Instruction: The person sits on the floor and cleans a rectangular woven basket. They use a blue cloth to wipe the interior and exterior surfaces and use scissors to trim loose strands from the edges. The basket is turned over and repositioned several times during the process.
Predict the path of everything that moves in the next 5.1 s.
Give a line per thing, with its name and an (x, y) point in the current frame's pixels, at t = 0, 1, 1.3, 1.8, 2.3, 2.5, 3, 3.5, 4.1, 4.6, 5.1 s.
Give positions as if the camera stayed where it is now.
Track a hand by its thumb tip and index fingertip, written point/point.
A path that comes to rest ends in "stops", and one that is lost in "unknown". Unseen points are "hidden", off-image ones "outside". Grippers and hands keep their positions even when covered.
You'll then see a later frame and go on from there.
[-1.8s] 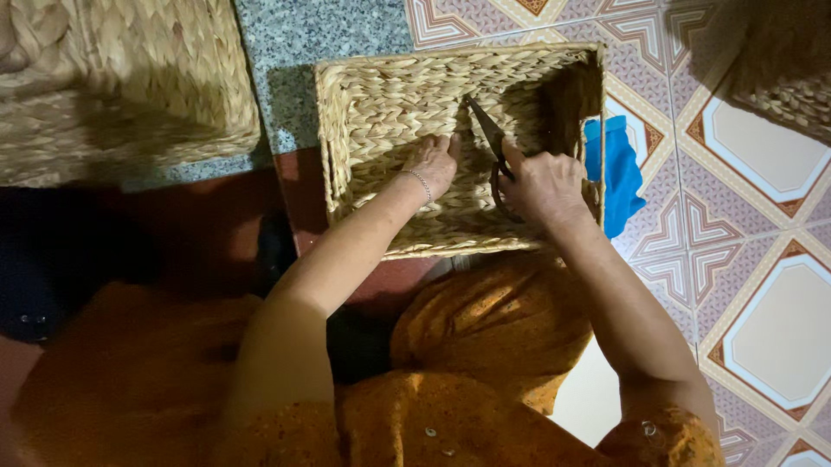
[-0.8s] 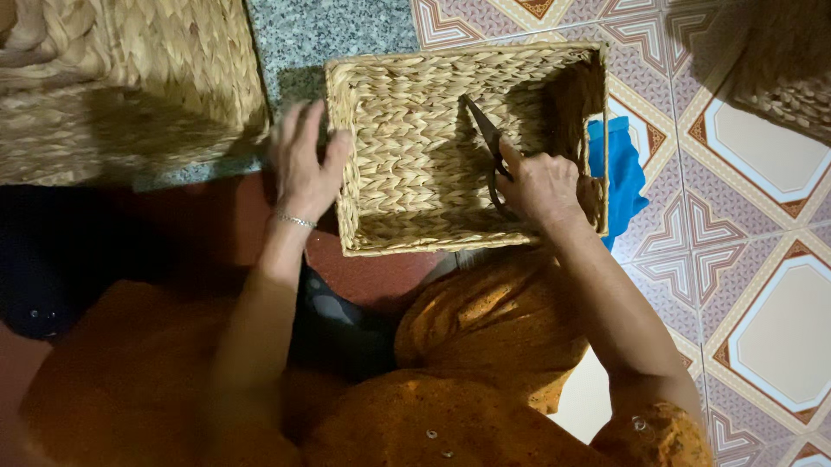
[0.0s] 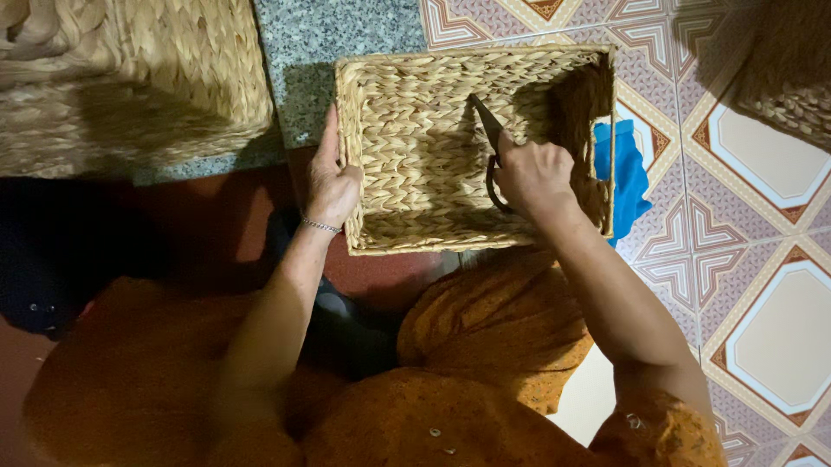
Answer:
rectangular woven basket: (475, 148) (476, 107) (472, 88) (460, 110) (441, 80) (452, 87) (467, 143) (426, 122) (410, 82) (433, 45) (426, 64)
black-handled scissors: (499, 148) (672, 259) (663, 262) (656, 272) stops
blue cloth: (626, 176) (626, 176) (626, 176) (618, 186) (561, 135) (476, 212) (585, 153) (576, 90) (550, 19) (300, 191) (599, 131)
left hand: (350, 168)/(331, 102) (370, 148)/(342, 92) (370, 139)/(319, 86) (362, 151)/(320, 106) (445, 208)/(428, 169) (450, 205)/(433, 206) (390, 179)/(369, 207) (340, 94)/(326, 139) (297, 33)/(281, 90) (294, 19)/(281, 49) (303, 10)/(288, 66)
right hand: (506, 171)/(509, 144) (653, 271)/(689, 261) (646, 278)/(666, 267) (614, 211)/(630, 175) (520, 159)/(561, 127) (455, 246)/(471, 204) (579, 202)/(590, 167) (515, 135)/(550, 90) (555, 50)/(554, 10) (352, 233)/(329, 200) (584, 147)/(604, 126)

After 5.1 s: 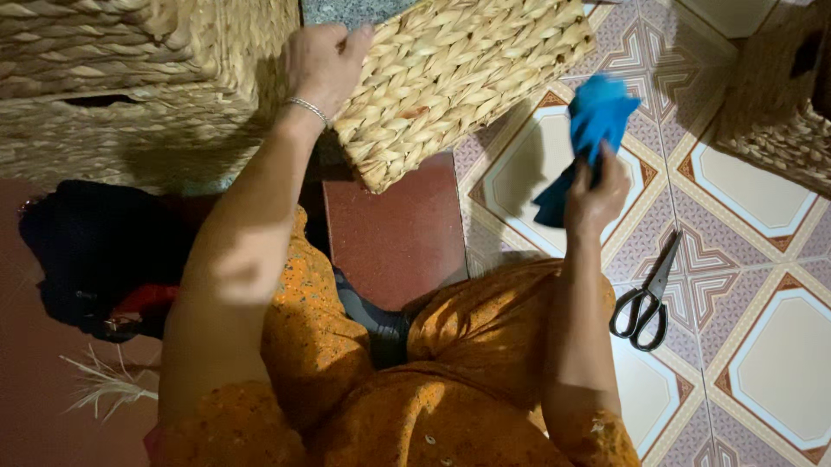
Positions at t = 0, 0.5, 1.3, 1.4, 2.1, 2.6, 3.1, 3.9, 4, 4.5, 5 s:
rectangular woven basket: (454, 78) (481, 99) (474, 87) (475, 85) (520, 108) (496, 115) (512, 112) (514, 108) (515, 114) (512, 109) (535, 105)
blue cloth: (592, 136) (611, 168) (596, 136) (602, 131) (602, 91) (535, 106) (453, 110) (576, 81) (473, 89) (616, 107) (576, 86)
left hand: (366, 32)/(348, 72) (395, 30)/(382, 35) (372, 122)/(328, 87) (372, 84)/(349, 101) (410, 49)/(422, 60) (422, 74)/(355, 87) (404, 56)/(394, 61) (421, 93)/(394, 62) (406, 83)/(395, 70) (429, 84)/(386, 63) (450, 73)/(408, 29)
right hand: (581, 158)/(598, 140) (632, 179)/(644, 164) (624, 118)/(600, 102) (635, 115)/(614, 103) (581, 120)/(620, 86) (562, 142)/(566, 104) (482, 151)/(482, 119) (576, 126)/(592, 91) (503, 143)/(506, 106) (627, 140)/(649, 108) (559, 140)/(583, 106)

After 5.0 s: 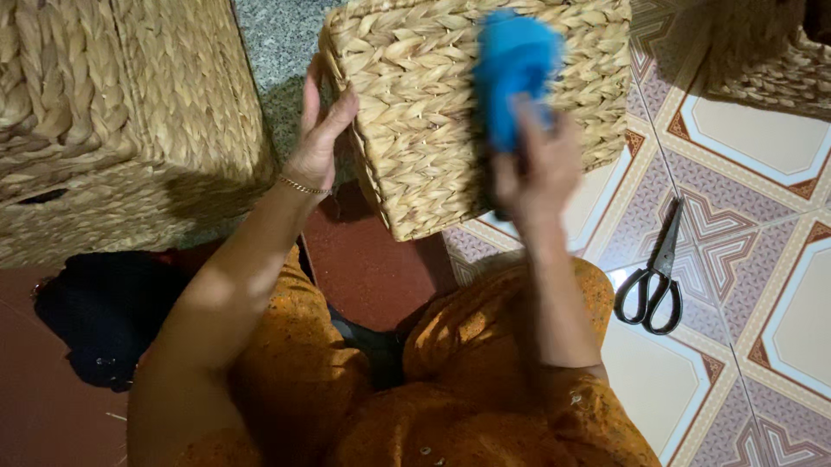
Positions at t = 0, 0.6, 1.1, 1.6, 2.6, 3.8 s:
rectangular woven basket: (470, 110) (442, 107) (448, 97) (427, 103) (459, 96) (478, 71)
blue cloth: (514, 78) (613, 111) (394, 152) (566, 100) (502, 93) (644, 124)
left hand: (356, 103)/(317, 58) (362, 115)/(299, 112) (358, 122)/(337, 90) (363, 105)/(330, 96) (363, 104)/(333, 68) (329, 130)/(297, 36)
right hand: (500, 147)/(513, 107) (602, 131)/(625, 99) (448, 190)/(429, 159) (545, 128)/(583, 87) (500, 157)/(492, 104) (635, 121)/(676, 87)

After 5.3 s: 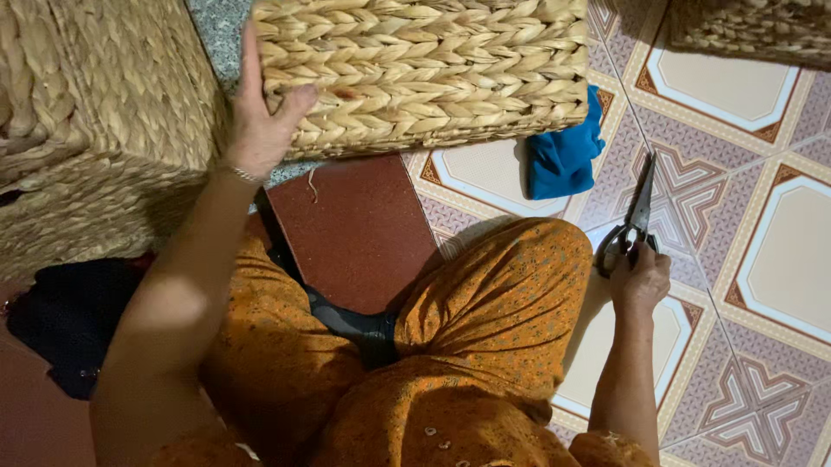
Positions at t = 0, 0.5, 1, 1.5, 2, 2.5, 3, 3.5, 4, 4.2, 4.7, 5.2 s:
rectangular woven basket: (422, 75) (424, 43) (427, 31) (427, 25) (425, 25) (423, 23) (426, 26) (425, 32) (425, 34) (424, 34) (426, 36) (428, 85)
black-handled scissors: (634, 223) (643, 220) (619, 132) (609, 85) (602, 94) (631, 84) (625, 101) (612, 137) (624, 121) (619, 110) (611, 124) (607, 134)
left hand: (315, 94)/(254, 26) (360, 69)/(353, 35) (418, 78)/(398, 37) (415, 82)/(401, 37) (415, 85)/(402, 39) (413, 86)/(403, 36) (416, 88)/(404, 44) (419, 99)/(406, 58) (421, 103)/(408, 62) (418, 107)/(406, 66) (418, 110)/(407, 69) (425, 167)/(412, 134)
right hand: (622, 253)/(635, 248) (629, 233)/(647, 217) (583, 180)/(633, 122) (584, 150)/(621, 83) (584, 151)/(615, 84) (598, 146)/(645, 90) (606, 166)/(640, 104) (587, 185)/(613, 134) (600, 172)/(635, 122) (600, 162)/(628, 106) (589, 168)/(615, 115) (584, 178)/(625, 131)

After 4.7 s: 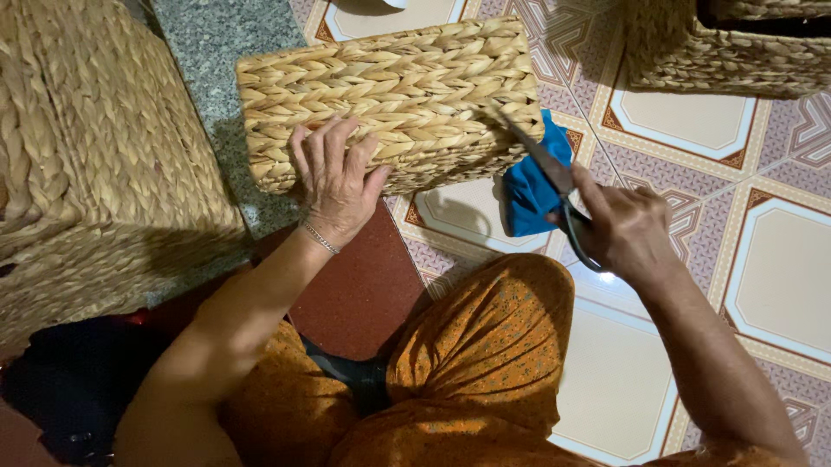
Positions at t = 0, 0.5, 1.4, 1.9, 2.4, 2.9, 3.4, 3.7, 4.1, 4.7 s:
rectangular woven basket: (390, 106) (395, 149) (409, 165) (409, 175) (397, 160) (360, 159) (361, 158) (362, 159) (362, 169) (360, 178)
black-handled scissors: (562, 182) (559, 192) (547, 213) (561, 168) (563, 163) (485, 161) (487, 139) (494, 133) (505, 146) (513, 152)
left hand: (388, 170)/(373, 137) (398, 223)/(382, 195) (241, 131)/(250, 127) (241, 128)/(246, 125) (260, 171)/(268, 146) (260, 207)/(256, 189) (240, 161)/(243, 169) (259, 145)/(236, 146) (242, 148)/(245, 155) (220, 149)/(193, 144)
right hand: (557, 214)/(575, 165) (552, 225)/(584, 181) (544, 219)/(566, 183) (573, 178)/(563, 179) (577, 184)/(553, 200) (502, 160)/(485, 173) (512, 144)/(495, 152) (518, 147)/(499, 154) (535, 154)/(506, 146) (550, 154)/(512, 145)

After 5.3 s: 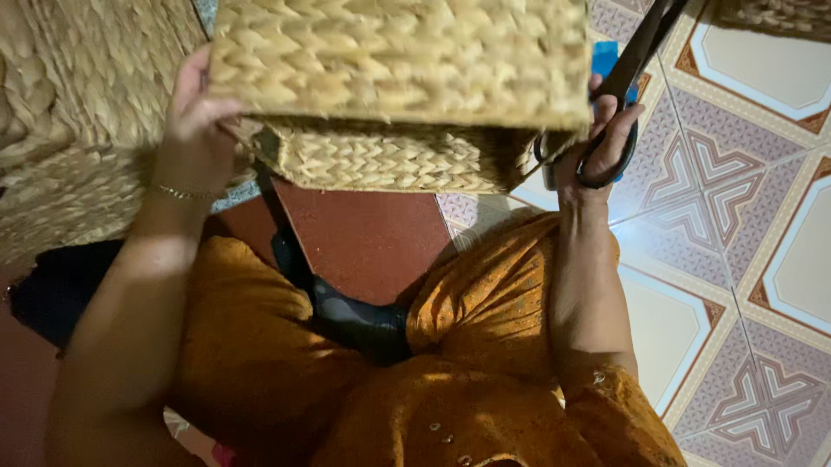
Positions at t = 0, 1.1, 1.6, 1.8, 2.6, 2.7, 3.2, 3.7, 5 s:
rectangular woven basket: (403, 88) (411, 123) (398, 95) (402, 81) (396, 96) (394, 100) (394, 103) (386, 114) (410, 121)
black-handled scissors: (618, 88) (604, 87) (594, 90) (605, 90) (661, 201) stops
blue cloth: (608, 62) (608, 62) (608, 62) (608, 62) (608, 62) (608, 62) (588, 125) (377, 249) (57, 382)
left hand: (235, 99)/(234, 47) (248, 173)/(227, 116) (274, 146)/(215, 90) (277, 139)/(219, 82) (264, 114)/(224, 78) (258, 118)/(229, 84) (248, 115)/(221, 106) (268, 127)/(260, 112) (313, 201)/(294, 177)
right hand: (640, 112)/(605, 90) (614, 106)/(585, 102) (586, 110)/(575, 93) (590, 101)/(589, 97) (657, 199)/(687, 186) (666, 176)/(701, 165) (593, 116)/(625, 66) (492, 146)/(510, 83) (285, 249)/(236, 232)

